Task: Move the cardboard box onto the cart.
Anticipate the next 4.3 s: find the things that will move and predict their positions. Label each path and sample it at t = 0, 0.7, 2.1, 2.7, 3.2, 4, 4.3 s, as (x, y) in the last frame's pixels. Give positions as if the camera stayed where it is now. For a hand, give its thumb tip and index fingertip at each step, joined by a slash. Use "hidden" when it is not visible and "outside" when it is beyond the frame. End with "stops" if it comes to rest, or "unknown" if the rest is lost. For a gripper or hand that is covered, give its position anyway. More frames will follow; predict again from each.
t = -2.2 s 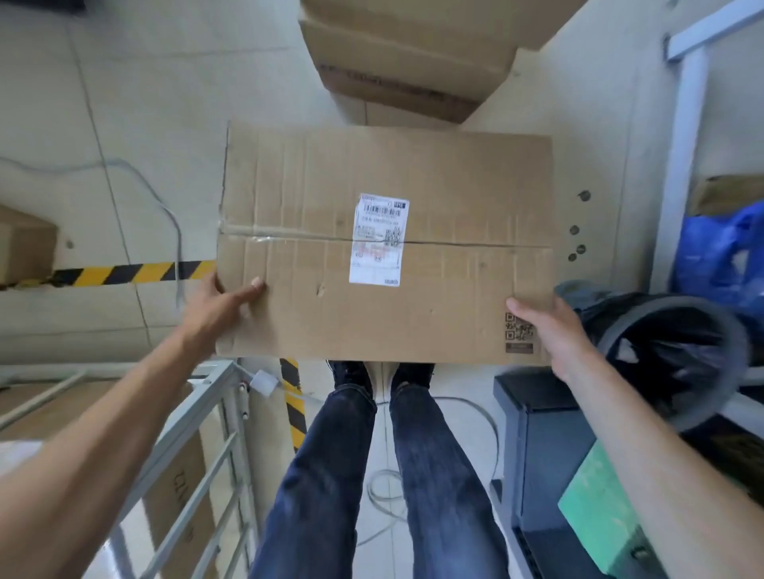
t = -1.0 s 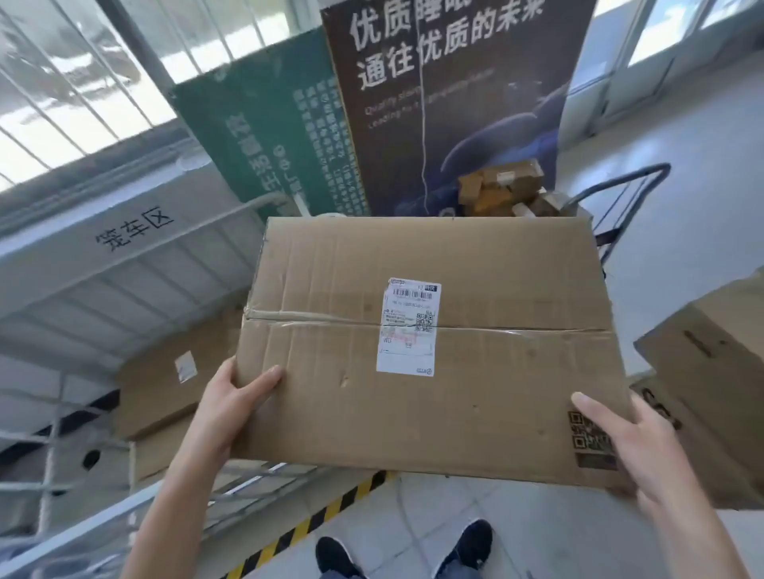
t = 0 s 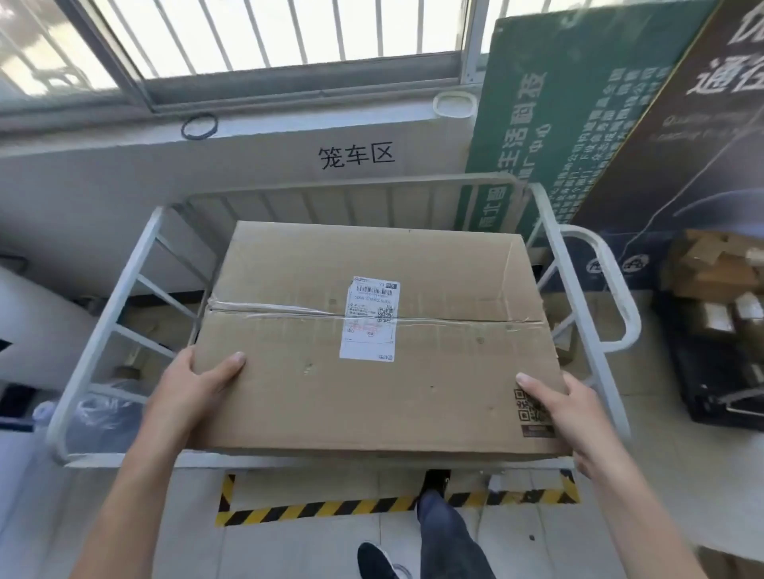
large flat cardboard box with QR code: (376, 334) (432, 370) (445, 367) (439, 370) stops
left hand: (242, 354)/(219, 353) (365, 362)/(346, 370) (397, 361)/(391, 358) (520, 428)/(523, 405) outside outside outside
right hand: (519, 374)/(525, 369) (512, 391)/(519, 391) (476, 371)/(489, 356) (554, 477)/(593, 474) outside outside outside

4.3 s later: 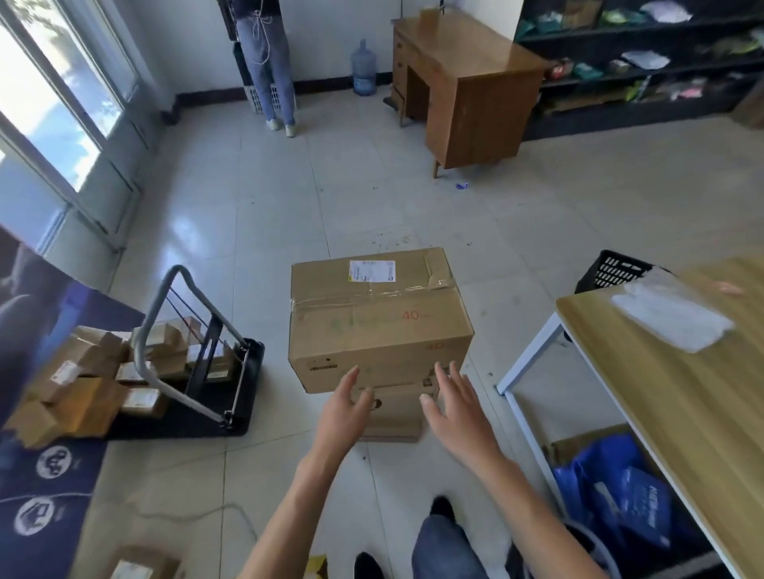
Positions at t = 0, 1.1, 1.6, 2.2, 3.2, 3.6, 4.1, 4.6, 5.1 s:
cardboard box with red 40: (380, 316) (337, 322) outside hidden hidden hidden outside outside outside
left hand: (369, 389)/(357, 366) (269, 381)/(253, 394) outside unknown
right hand: (424, 393)/(438, 359) (399, 290)/(399, 281) outside/(225, 542) outside unknown

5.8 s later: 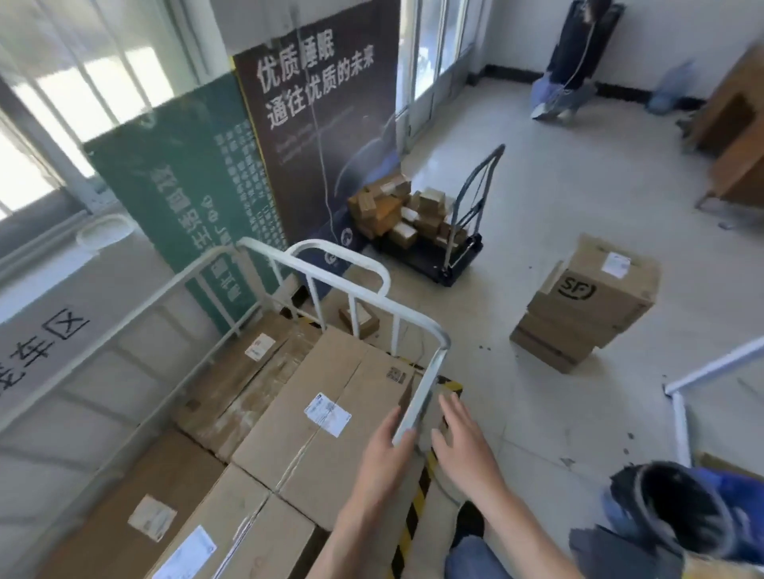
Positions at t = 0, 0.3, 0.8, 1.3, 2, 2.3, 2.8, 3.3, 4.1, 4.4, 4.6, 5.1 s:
SF cardboard box with black print: (603, 284) (603, 284) (603, 284) (603, 284) (603, 284) (606, 286) (600, 266) (532, 248) (400, 378) (319, 383) (315, 380) (331, 418)
left hand: (413, 427)/(399, 402) (551, 373)/(532, 352) (666, 310)/(644, 296) (662, 238)/(650, 232) (616, 242)/(595, 238) (601, 262)/(586, 257) (596, 246)/(575, 249) (560, 242)/(523, 260) (440, 436)/(390, 482) (319, 437)/(279, 481) (313, 427)/(273, 472) (321, 458)/(294, 479)
right hand: (432, 424)/(441, 389) (560, 377)/(574, 352) (682, 317)/(699, 298) (675, 249)/(692, 239) (659, 264)/(672, 263) (643, 281)/(660, 287) (645, 255)/(646, 254) (592, 217)/(581, 210) (446, 328)/(430, 312) (359, 336)/(354, 329) (352, 343)/(352, 334) (360, 391)/(366, 376)

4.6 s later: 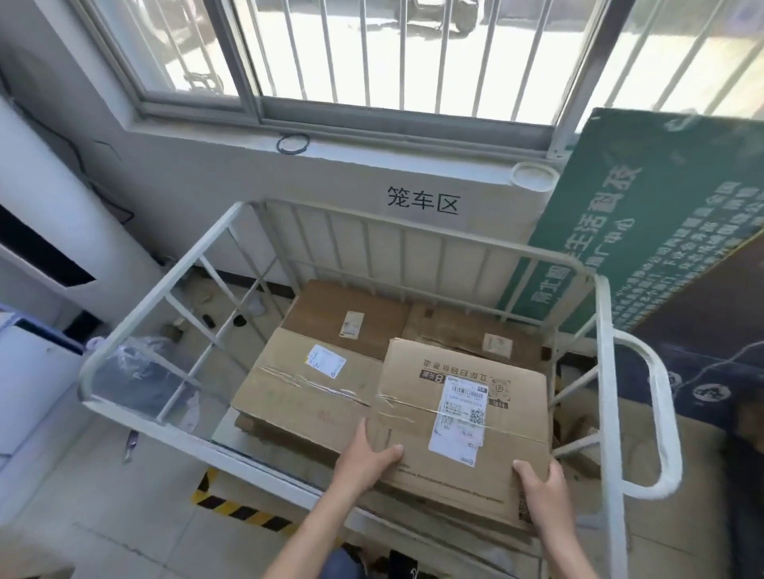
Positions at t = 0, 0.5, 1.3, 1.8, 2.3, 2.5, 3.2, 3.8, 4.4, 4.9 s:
SF cardboard box with black print: (461, 424) (438, 450) (456, 452) stops
left hand: (402, 441)/(363, 412) (393, 453)/(375, 430) (481, 482)/(477, 437) outside outside outside outside outside outside outside
right hand: (515, 461)/(530, 457) (472, 481)/(496, 485) (545, 518)/(566, 495) outside outside outside outside outside outside outside

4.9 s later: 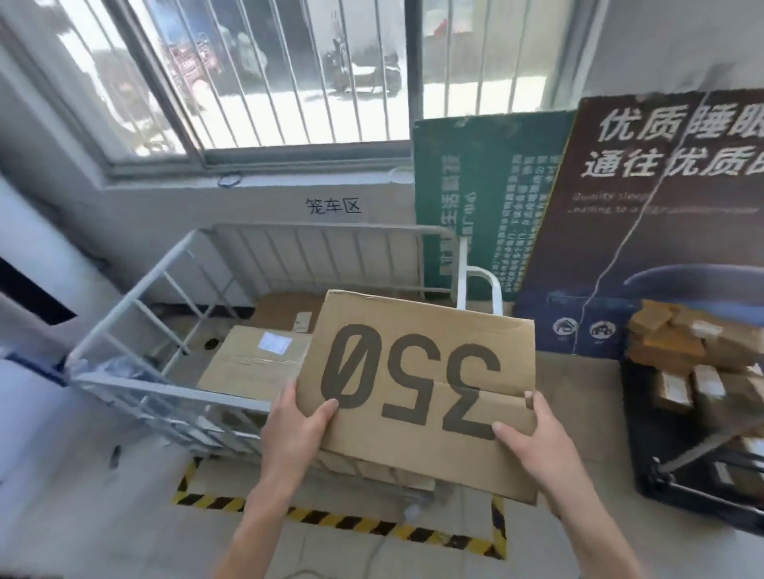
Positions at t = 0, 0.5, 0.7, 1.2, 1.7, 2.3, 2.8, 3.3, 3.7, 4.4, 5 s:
cardboard shoe box marked 350: (418, 388) (326, 310) (312, 301) (320, 330) (388, 344) stops
left hand: (337, 400)/(310, 373) (269, 326)/(253, 315) (266, 320)/(250, 312) (281, 353)/(272, 347) (352, 334)/(362, 320) (568, 561)/(605, 531) outside outside outside outside outside
right hand: (495, 421)/(523, 391) (390, 338)/(408, 320) (374, 325)/(389, 310) (376, 367)/(395, 354) (395, 354)/(425, 354) outside outside outside outside outside outside

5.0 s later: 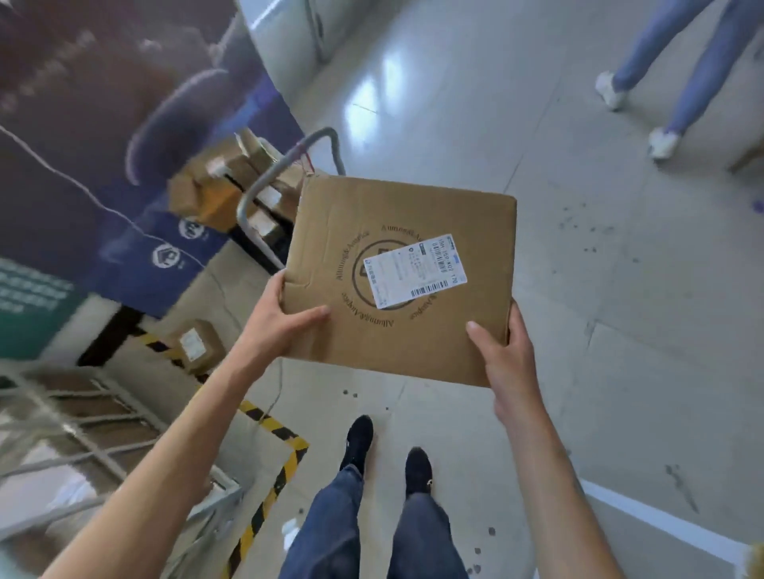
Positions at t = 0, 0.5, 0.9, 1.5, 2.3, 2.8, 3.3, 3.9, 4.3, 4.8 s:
square cardboard box with round logo: (400, 277) outside outside outside outside outside outside outside hidden outside
left hand: (330, 306)/(301, 271) outside outside outside unknown
right hand: (469, 328)/(485, 292) (10, 487)/outside outside outside outside unknown

